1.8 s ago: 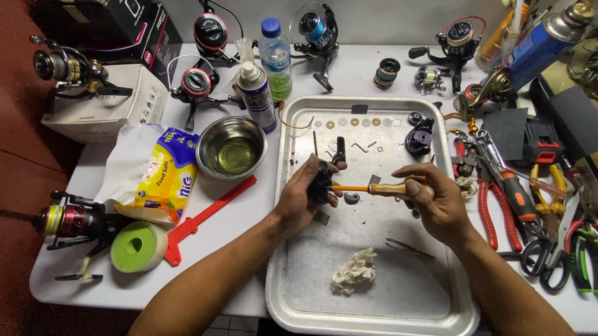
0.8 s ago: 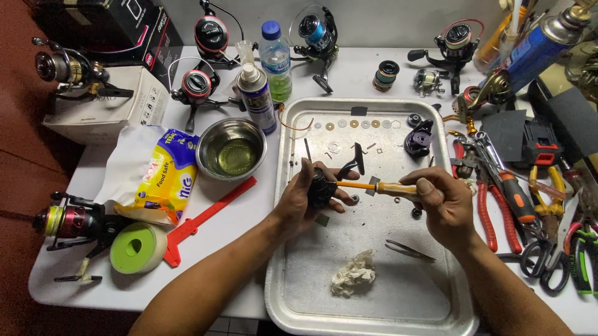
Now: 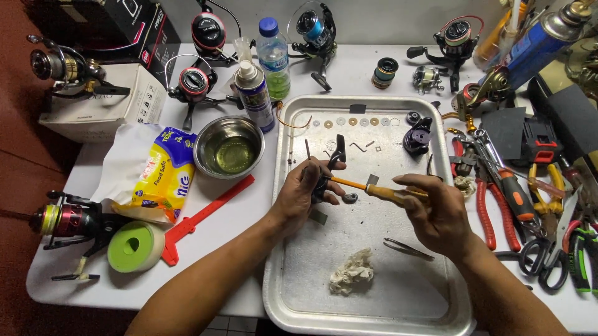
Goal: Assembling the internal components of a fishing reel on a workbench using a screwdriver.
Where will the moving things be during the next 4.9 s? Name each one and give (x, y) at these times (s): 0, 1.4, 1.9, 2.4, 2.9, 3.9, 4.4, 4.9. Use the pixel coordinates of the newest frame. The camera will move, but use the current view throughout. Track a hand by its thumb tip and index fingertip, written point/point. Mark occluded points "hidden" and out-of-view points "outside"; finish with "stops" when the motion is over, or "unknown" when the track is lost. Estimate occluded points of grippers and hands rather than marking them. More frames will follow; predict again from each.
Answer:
left hand: (312, 156)/(331, 174) (302, 159)/(331, 169) (304, 157)/(328, 165) (314, 158)/(326, 163) (317, 160)/(325, 156) (311, 154)/(334, 169) (311, 155)/(332, 173) (313, 158)/(334, 184)
right hand: (407, 198)/(398, 180) (394, 187)/(398, 178) (392, 205)/(388, 185) (406, 189)/(394, 176) (392, 199)/(395, 168) (413, 190)/(404, 169) (408, 189)/(404, 181) (407, 188)/(401, 183)

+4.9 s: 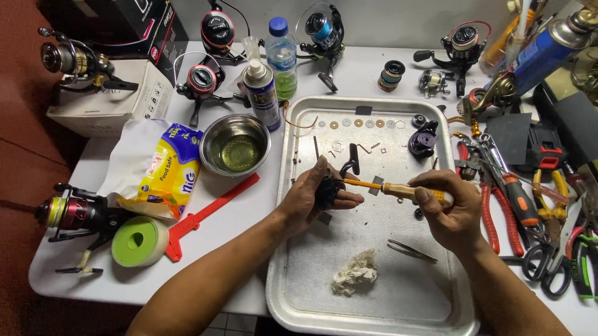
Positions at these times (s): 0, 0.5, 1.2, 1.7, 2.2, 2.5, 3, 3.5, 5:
left hand: (320, 157)/(340, 183) (321, 155)/(341, 183) (333, 164)/(347, 185) (330, 161)/(343, 183) (326, 159)/(344, 182) (315, 152)/(338, 180) (315, 151)/(345, 186) (320, 157)/(342, 182) (329, 165)/(342, 182)
right hand: (414, 189)/(408, 185) (414, 190)/(406, 184) (423, 195)/(422, 168) (415, 192)/(423, 161) (404, 193)/(417, 161) (425, 195)/(429, 176) (406, 203)/(406, 185) (416, 202)/(407, 173) (429, 188)/(414, 168)

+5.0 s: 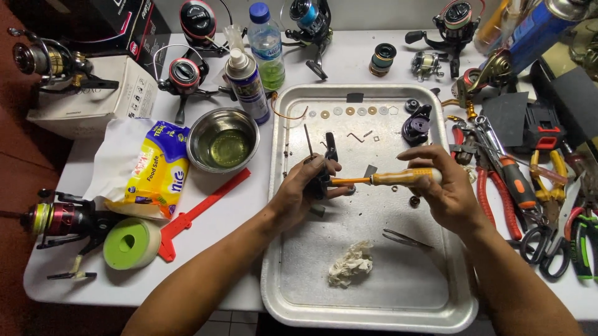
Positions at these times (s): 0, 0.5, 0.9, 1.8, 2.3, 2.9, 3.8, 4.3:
black fishing reel body: (319, 180) (317, 179) (317, 178) (325, 176) (340, 183) (345, 187) (336, 189) (323, 180)
yellow-handled screwdriver: (385, 179) (382, 179) (382, 177) (390, 162) (389, 193) (378, 212) (386, 207) (387, 187)
left hand: (318, 156)/(333, 173) (322, 159)/(330, 172) (322, 160)/(329, 172) (315, 155)/(337, 164) (347, 183)/(356, 178) (357, 193)/(355, 182) (358, 203)/(358, 195) (346, 191)/(348, 186)
right hand: (421, 176)/(406, 155) (406, 183)/(406, 146) (404, 184)/(404, 156) (397, 184)/(392, 170) (366, 198)/(363, 186) (362, 205)/(358, 199) (370, 204)/(365, 197) (383, 191)/(379, 181)

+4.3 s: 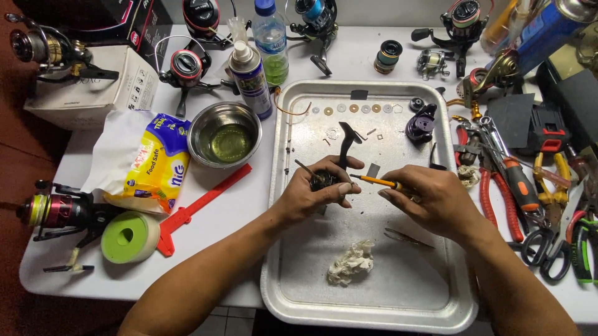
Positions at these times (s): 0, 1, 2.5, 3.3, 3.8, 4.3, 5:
black fishing reel body: (326, 177) (314, 166) stops
yellow-handled screwdriver: (392, 186) (371, 202) (378, 209) stops
black and orange screwdriver: (515, 175) (515, 175) (422, 194) (419, 196) (419, 195) (420, 195) (496, 165)
left hand: (350, 189)/(351, 184) (337, 171)/(337, 172) (328, 170)/(333, 174) (330, 174)/(337, 177) (331, 177)/(338, 177) (331, 178)/(337, 177) (336, 178)/(340, 178)
right hand: (386, 190)/(382, 180) (375, 210)/(376, 197) (442, 208)/(430, 190) (436, 209)/(426, 192) (436, 209)/(427, 192) (435, 208)/(426, 191) (491, 174)/(512, 166)

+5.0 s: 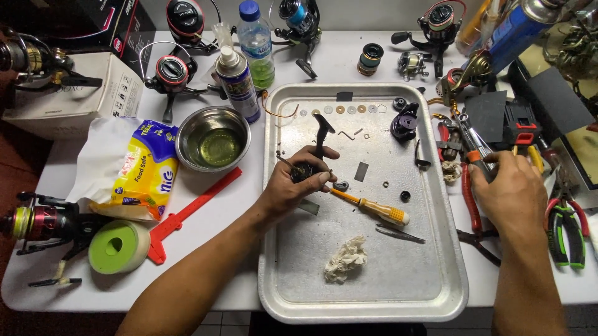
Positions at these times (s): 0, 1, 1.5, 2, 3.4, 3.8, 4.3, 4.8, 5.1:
black fishing reel body: (306, 170) (319, 177) (311, 170) (303, 174) (347, 201) (329, 182) (331, 185) (346, 205) (345, 204)
yellow-handled screwdriver: (368, 205) (368, 205) (363, 201) (381, 184) (363, 219) stops
left hand: (328, 177)/(331, 177) (338, 187)/(342, 180) (314, 157)/(322, 150) (289, 146)/(315, 153) (357, 226)/(365, 176) (344, 199)/(334, 144) (339, 207)/(340, 144) (352, 224)/(364, 167) (355, 227)/(360, 169)
right hand: (472, 168)/(491, 160) (387, 187)/(395, 180) (370, 210)/(380, 200) (386, 199)/(397, 187) (359, 192)/(358, 192) (379, 183)/(380, 178) (375, 188)/(375, 180) (363, 207)/(362, 204) (364, 206)/(361, 204)

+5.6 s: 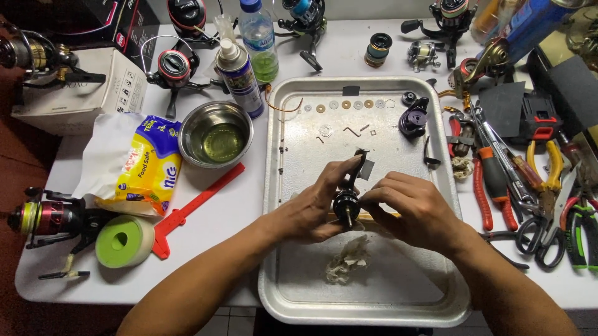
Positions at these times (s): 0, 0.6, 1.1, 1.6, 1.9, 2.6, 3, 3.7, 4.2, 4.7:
black fishing reel body: (347, 201) (329, 175) (324, 190) (311, 178) (298, 181) (302, 244) (306, 248) (291, 268) stops
yellow-handled screwdriver: (366, 216) (366, 216) (366, 216) (366, 216) (359, 217) (386, 240) stops
left hand: (350, 225)/(356, 158) (342, 191)/(331, 132) (313, 162)/(337, 137) (318, 159)/(320, 139) (320, 174)/(316, 155) (328, 260)/(313, 226) (321, 259)/(325, 227) (333, 227)/(323, 201) (344, 191)/(339, 194) (310, 147)/(317, 149)
right hand: (366, 200)/(362, 204) (386, 197)/(384, 188) (385, 175)/(381, 157) (377, 195)/(371, 179) (365, 227)/(373, 216) (391, 215)/(385, 206) (389, 196)/(388, 190) (375, 192)/(375, 192) (353, 190)/(353, 194) (321, 204)/(315, 192)

